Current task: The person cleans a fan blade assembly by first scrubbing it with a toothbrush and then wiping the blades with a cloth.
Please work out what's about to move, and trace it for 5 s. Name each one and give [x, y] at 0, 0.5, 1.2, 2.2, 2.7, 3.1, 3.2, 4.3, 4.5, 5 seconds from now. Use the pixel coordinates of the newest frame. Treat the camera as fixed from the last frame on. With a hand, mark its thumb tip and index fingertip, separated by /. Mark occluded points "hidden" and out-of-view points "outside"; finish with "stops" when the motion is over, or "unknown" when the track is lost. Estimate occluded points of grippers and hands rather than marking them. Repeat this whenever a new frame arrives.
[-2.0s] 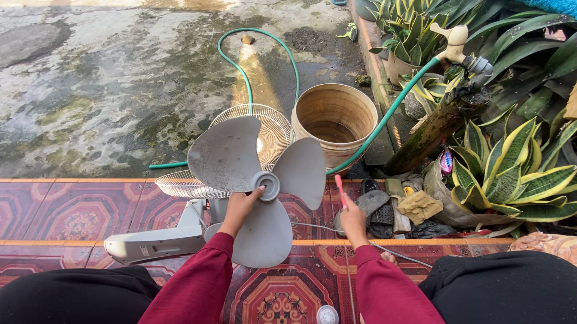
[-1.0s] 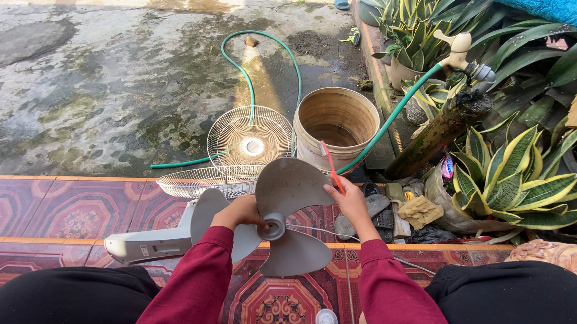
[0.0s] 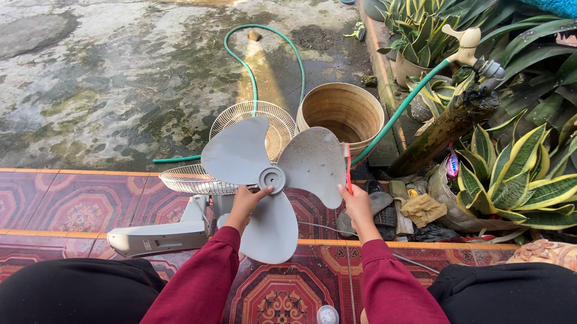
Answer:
gray three-blade fan propeller: [272, 180] [270, 186] [260, 187] [271, 195] [273, 202] [282, 207] [277, 206] [273, 204] stops
pink toothbrush: [348, 169] [299, 202] [314, 195] [336, 196] [347, 200] [322, 191] [345, 198] [344, 191] [298, 189] [311, 184]
left hand: [270, 184]/[259, 185] [270, 190]/[256, 192] [260, 192]/[248, 197] [270, 200]/[256, 204] [271, 204]/[257, 207] [278, 210]/[263, 212] [275, 207]/[261, 208] [270, 208]/[262, 207] [271, 208]/[261, 216] [269, 211]/[259, 222]
right hand: [341, 184]/[340, 189] [308, 204]/[314, 205] [322, 211]/[323, 215] [338, 211]/[336, 216] [343, 210]/[341, 213] [328, 210]/[328, 212] [344, 208]/[339, 214] [344, 208]/[341, 214] [309, 206]/[311, 210] [318, 202]/[318, 204]

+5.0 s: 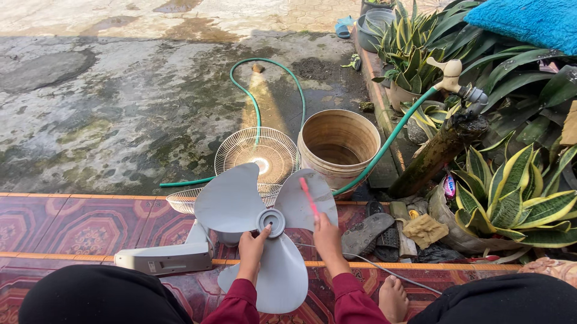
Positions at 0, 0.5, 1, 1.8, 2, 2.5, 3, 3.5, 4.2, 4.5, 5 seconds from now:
gray three-blade fan propeller: [270, 222] [265, 214] [263, 212] [261, 215] [262, 219] [258, 218] [253, 223] [255, 222] [262, 222] [264, 220] [263, 216]
pink toothbrush: [311, 200] [311, 199] [322, 201] [317, 207] [318, 226] [314, 226] [317, 235] [311, 228] [298, 227] [295, 228] [292, 216]
left hand: [270, 227]/[260, 238] [264, 218]/[259, 224] [262, 216]/[254, 222] [261, 220]/[254, 227] [261, 223]/[252, 232] [257, 222]/[250, 226] [252, 226]/[246, 231] [255, 227]/[248, 229] [261, 227]/[257, 228] [261, 225]/[256, 227] [260, 221]/[256, 225]
right hand: [318, 218]/[318, 220] [320, 216]/[321, 219] [327, 220]/[327, 224] [325, 227]/[322, 232] [324, 244]/[325, 246] [325, 241]/[326, 245] [325, 247]/[326, 253] [322, 242]/[324, 246] [312, 234]/[317, 244] [307, 238]/[311, 248] [306, 228]/[307, 236]

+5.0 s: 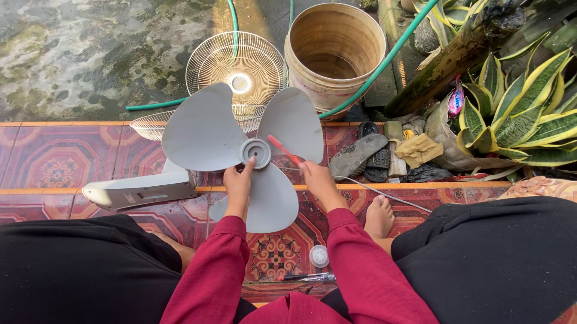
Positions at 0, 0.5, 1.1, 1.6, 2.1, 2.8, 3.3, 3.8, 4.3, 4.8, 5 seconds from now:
gray three-blade fan propeller: [255, 153] [258, 151] [258, 152] [262, 160] [257, 160] [259, 162] [275, 182] [273, 180] [270, 177] [263, 167] [285, 162]
pink toothbrush: [287, 152] [292, 146] [331, 139] [341, 137] [340, 145] [297, 161] [284, 135] [298, 149] [317, 160] [337, 147] [340, 144]
left hand: [253, 159]/[249, 163] [256, 156]/[249, 158] [255, 157]/[250, 157] [259, 165]/[252, 165] [256, 164]/[245, 167] [256, 166]/[247, 168] [271, 186]/[264, 177] [269, 183]/[260, 177] [267, 181]/[259, 171] [262, 172]/[257, 158] [272, 169]/[278, 152]
right hand: [302, 164]/[303, 172] [308, 160]/[311, 164] [337, 155]/[338, 157] [341, 148]/[339, 154] [340, 156]/[338, 162] [316, 173]/[318, 177] [304, 147]/[305, 148] [314, 159]/[317, 162] [332, 159]/[334, 161] [336, 151]/[331, 165] [329, 149]/[321, 157]

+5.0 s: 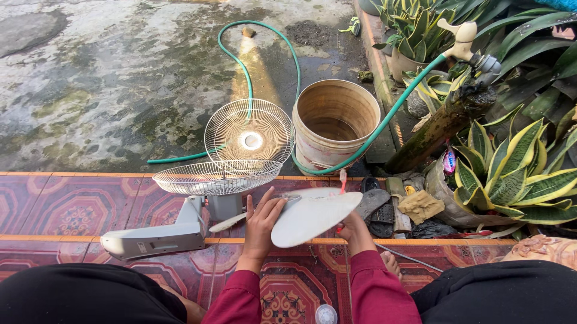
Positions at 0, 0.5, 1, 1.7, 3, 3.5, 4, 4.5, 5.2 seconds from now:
gray three-blade fan propeller: [290, 207] [290, 201] [269, 219] [265, 239] [257, 235] [259, 224] [276, 217] [277, 201] [263, 180]
pink toothbrush: [343, 191] [350, 188] [323, 203] [304, 217] [315, 216] [315, 205] [333, 187] [333, 175] [310, 167]
left hand: [278, 215]/[284, 199] [257, 208]/[263, 222] [264, 219]/[268, 230] [262, 236]/[250, 245] [254, 232]/[243, 242] [254, 224]/[249, 237] [272, 216]/[269, 230] [273, 200]/[267, 211] [257, 179]/[251, 196]
right hand: [333, 195]/[325, 202] [334, 199]/[330, 199] [320, 215]/[327, 224] [314, 232]/[310, 223] [321, 232]/[318, 218] [321, 223]/[319, 209] [343, 205]/[339, 191] [342, 193]/[342, 183] [320, 185]/[321, 188]

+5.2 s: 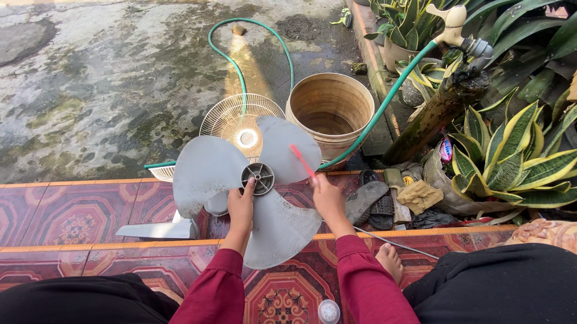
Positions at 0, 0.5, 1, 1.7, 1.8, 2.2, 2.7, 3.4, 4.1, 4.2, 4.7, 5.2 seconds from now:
gray three-blade fan propeller: [258, 180] [253, 195] [252, 199] [251, 206] [254, 206] [251, 204] [261, 207] [254, 209] [263, 218] [263, 219] [262, 222] [266, 230]
pink toothbrush: [305, 164] [303, 185] [300, 195] [327, 198] [303, 195] [315, 212] [288, 199] [336, 204] [301, 195] [328, 195] [320, 202] [333, 199]
left hand: [252, 179]/[247, 196] [249, 195]/[244, 212] [246, 200]/[242, 216] [247, 206]/[242, 220] [249, 205]/[246, 216] [246, 204]/[242, 214] [256, 207]/[250, 218] [249, 208]/[245, 218] [258, 216]/[250, 224] [257, 217]/[248, 226] [257, 220]/[249, 225] [263, 227]/[252, 230]
right hand: [316, 181]/[317, 184] [315, 202]/[317, 205] [313, 210]/[315, 211] [336, 208]/[337, 213] [318, 209]/[317, 213] [334, 216]/[334, 220] [304, 211]/[306, 215] [338, 211]/[339, 217] [316, 208]/[318, 211] [338, 210]/[339, 214] [331, 214]/[333, 219] [340, 209]/[340, 216]

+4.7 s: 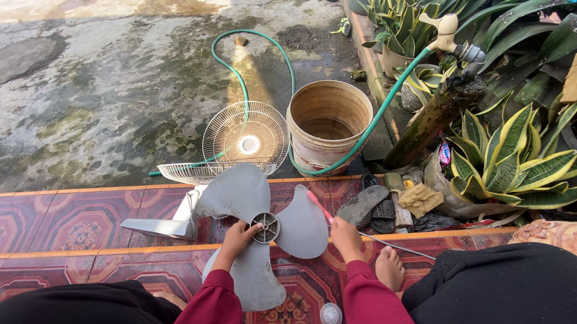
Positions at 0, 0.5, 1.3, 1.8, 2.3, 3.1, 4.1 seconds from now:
gray three-blade fan propeller: [264, 228] [268, 236] [265, 228] [269, 231] [261, 219] [276, 220] [262, 221]
pink toothbrush: [321, 207] [334, 205] [331, 210] [313, 209] [316, 201] [295, 203] [293, 207]
left hand: [259, 225]/[251, 231] [265, 233]/[254, 235] [261, 225]/[258, 229] [264, 228]/[253, 232] [257, 217]/[253, 223] [274, 214]/[267, 196] [255, 214]/[244, 220]
right hand: [332, 220]/[334, 224] [340, 214]/[341, 221] [337, 219]/[339, 225] [324, 222]/[327, 227] [324, 216]/[326, 223] [294, 226]/[294, 217] [307, 216]/[312, 219]

